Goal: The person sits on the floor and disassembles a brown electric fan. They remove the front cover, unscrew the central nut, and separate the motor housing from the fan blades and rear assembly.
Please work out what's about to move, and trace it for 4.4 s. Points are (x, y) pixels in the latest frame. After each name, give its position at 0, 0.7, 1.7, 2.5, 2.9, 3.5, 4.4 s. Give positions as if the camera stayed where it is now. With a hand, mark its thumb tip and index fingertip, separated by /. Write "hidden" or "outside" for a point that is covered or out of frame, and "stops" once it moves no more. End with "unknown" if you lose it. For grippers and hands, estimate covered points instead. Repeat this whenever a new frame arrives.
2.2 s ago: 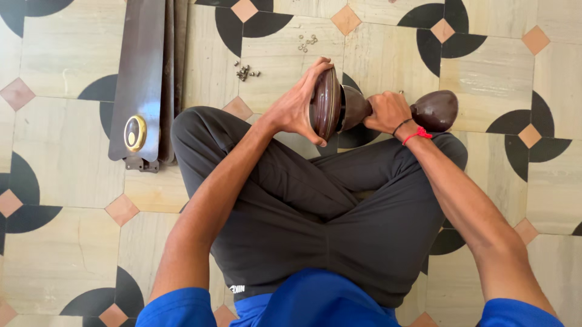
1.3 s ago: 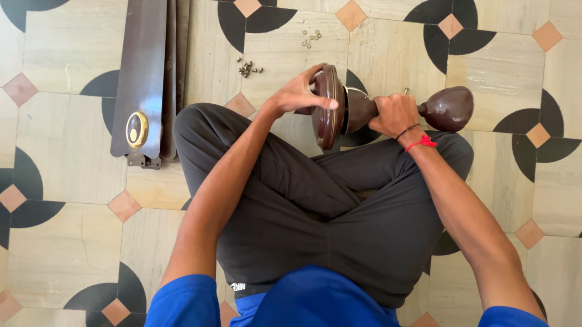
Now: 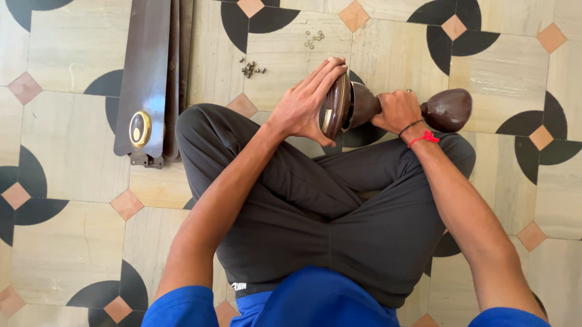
brown fan motor with downrod and canopies: (361, 104) (365, 89) (363, 89) (358, 91) stops
left hand: (333, 142)/(341, 66) (349, 125)/(334, 45) (343, 125)/(332, 43) (341, 127)/(340, 46) stops
right hand: (378, 111)/(380, 107) (384, 92)/(388, 85) (381, 123)/(382, 115) (357, 81)/(355, 76) (360, 70)/(358, 63) (361, 74)/(363, 76) (360, 66)/(352, 59)

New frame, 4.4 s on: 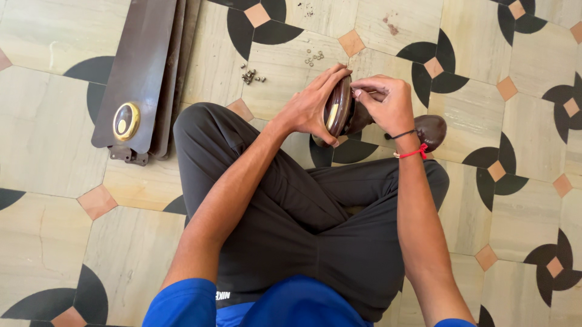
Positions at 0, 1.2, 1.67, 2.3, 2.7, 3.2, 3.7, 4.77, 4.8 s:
brown fan motor with downrod and canopies: (355, 113) (353, 112) (349, 111) (351, 108) (349, 107) (349, 106) (349, 105) (350, 95) (349, 94)
left hand: (337, 143)/(348, 71) (339, 142)/(347, 69) (341, 139)/(345, 68) (344, 135)/(342, 65) (344, 135)/(341, 63) (346, 134)/(341, 62) (347, 131)/(340, 60) (346, 124)/(336, 55) (347, 124)/(336, 55)
right hand: (359, 92)/(353, 84) (356, 84)/(357, 82) (353, 94)/(353, 90) (352, 97)/(351, 88) (353, 95)/(351, 90) (357, 99)/(355, 93) (355, 110)/(354, 105) (351, 112)/(354, 106) (351, 114)/(354, 106)

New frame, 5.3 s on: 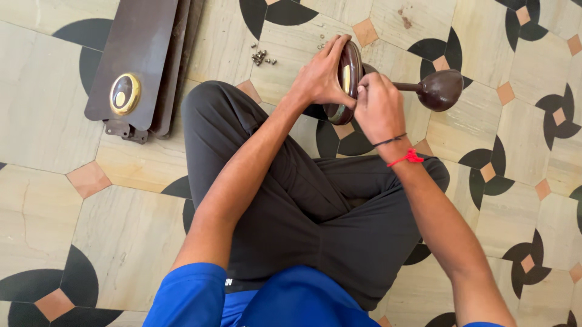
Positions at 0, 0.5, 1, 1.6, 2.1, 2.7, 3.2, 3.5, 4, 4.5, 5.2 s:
brown fan motor with downrod and canopies: (358, 79) (366, 85) (365, 87) (369, 58) (365, 52) (364, 47) (363, 48) (361, 45) (360, 43) (358, 40) (357, 48)
left hand: (355, 103)/(343, 34) (341, 129)/(370, 49) (333, 122)/(376, 55) (349, 95)/(349, 17) (353, 87)/(338, 9) (351, 84)/(331, 8) (347, 83)/(328, 4) (348, 78)/(324, 3) (349, 77)/(319, 4) (347, 71)/(315, 2) (340, 77)/(322, 4)
right hand: (362, 88)/(363, 84) (370, 88)/(373, 86) (371, 84)/(375, 82) (356, 87)/(361, 86) (351, 80)/(355, 81) (351, 76)/(355, 74) (356, 83)/(356, 84) (353, 91)/(353, 92) (350, 94)/(351, 96) (345, 91)/(348, 94) (330, 131)/(333, 132)

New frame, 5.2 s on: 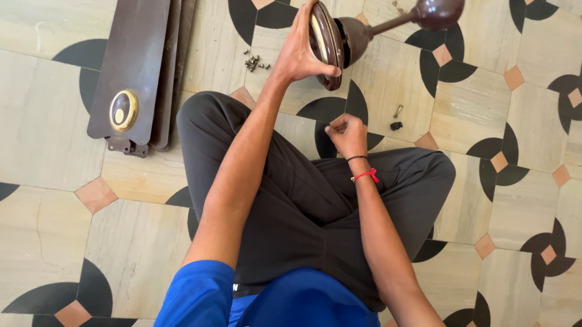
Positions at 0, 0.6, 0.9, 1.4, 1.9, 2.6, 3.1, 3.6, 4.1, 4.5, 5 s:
brown fan motor with downrod and canopies: (353, 39) (361, 55) (365, 67) (364, 84) (367, 96) (371, 94) stops
left hand: (338, 70)/outside (337, 87)/(338, 5) (331, 93)/(342, 13) (332, 97)/(343, 32) (343, 123)/(353, 43) (344, 128)/(358, 44) (345, 123)/(358, 46) (350, 121)/(354, 48) (335, 131)/(366, 49) (342, 129)/(364, 51) (341, 126)/(363, 48)
right hand: (331, 126)/(334, 127) (375, 65)/(381, 57) (386, 78)/(393, 75) (386, 98)/(395, 92) (380, 115)/(392, 110) (385, 105)/(392, 105) (388, 102)/(390, 100) (389, 101)/(393, 102) (386, 109)/(391, 108) (389, 107)/(396, 107) (370, 118)/(384, 79)

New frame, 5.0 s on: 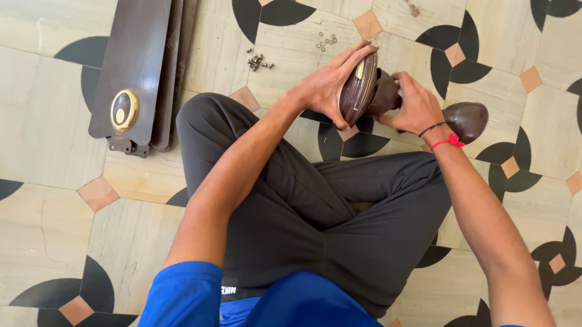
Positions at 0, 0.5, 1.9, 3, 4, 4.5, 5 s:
brown fan motor with downrod and canopies: (382, 93) (366, 90) (363, 82) (360, 80) (385, 83) (383, 81) (369, 87)
left hand: (347, 127)/(372, 47) (346, 125)/(359, 37) (350, 112)/(348, 28) (346, 106)/(346, 27) (340, 104)/(349, 63) (386, 103)/(393, 46) (408, 66)/(408, 65)
right hand: (379, 119)/(394, 79) (346, 120)/(370, 53) (342, 126)/(358, 47) (347, 121)/(355, 38) (340, 121)/(336, 93) (366, 137)/(370, 140) (356, 137)/(358, 142)

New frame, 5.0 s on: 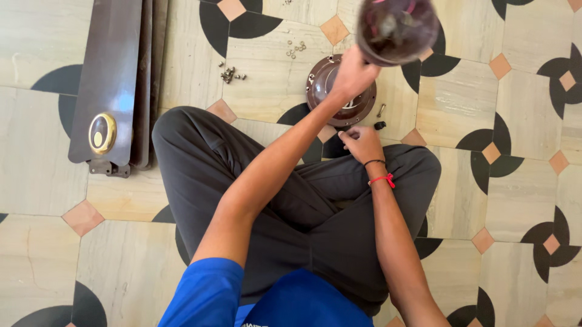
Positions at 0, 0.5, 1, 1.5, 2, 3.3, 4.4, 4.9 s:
brown fan motor with downrod and canopies: (346, 84) (315, 93) (297, 95) (307, 89) (305, 84) (301, 97) (297, 102) (297, 103)
left hand: (380, 58)/(381, 57) (269, 18)/(271, 55) (233, 43)/(245, 73) (261, 51)/(264, 65) (262, 55)/(266, 66) (275, 99)/(270, 94) (270, 102)/(269, 98) (271, 104)/(266, 99)
right hand: (340, 133)/(344, 138) (326, 146)/(355, 94) (319, 136)/(348, 70) (346, 107)/(351, 70) (350, 91)/(353, 52) (331, 97)/(346, 73) (330, 120)/(338, 74) (330, 120)/(338, 74)

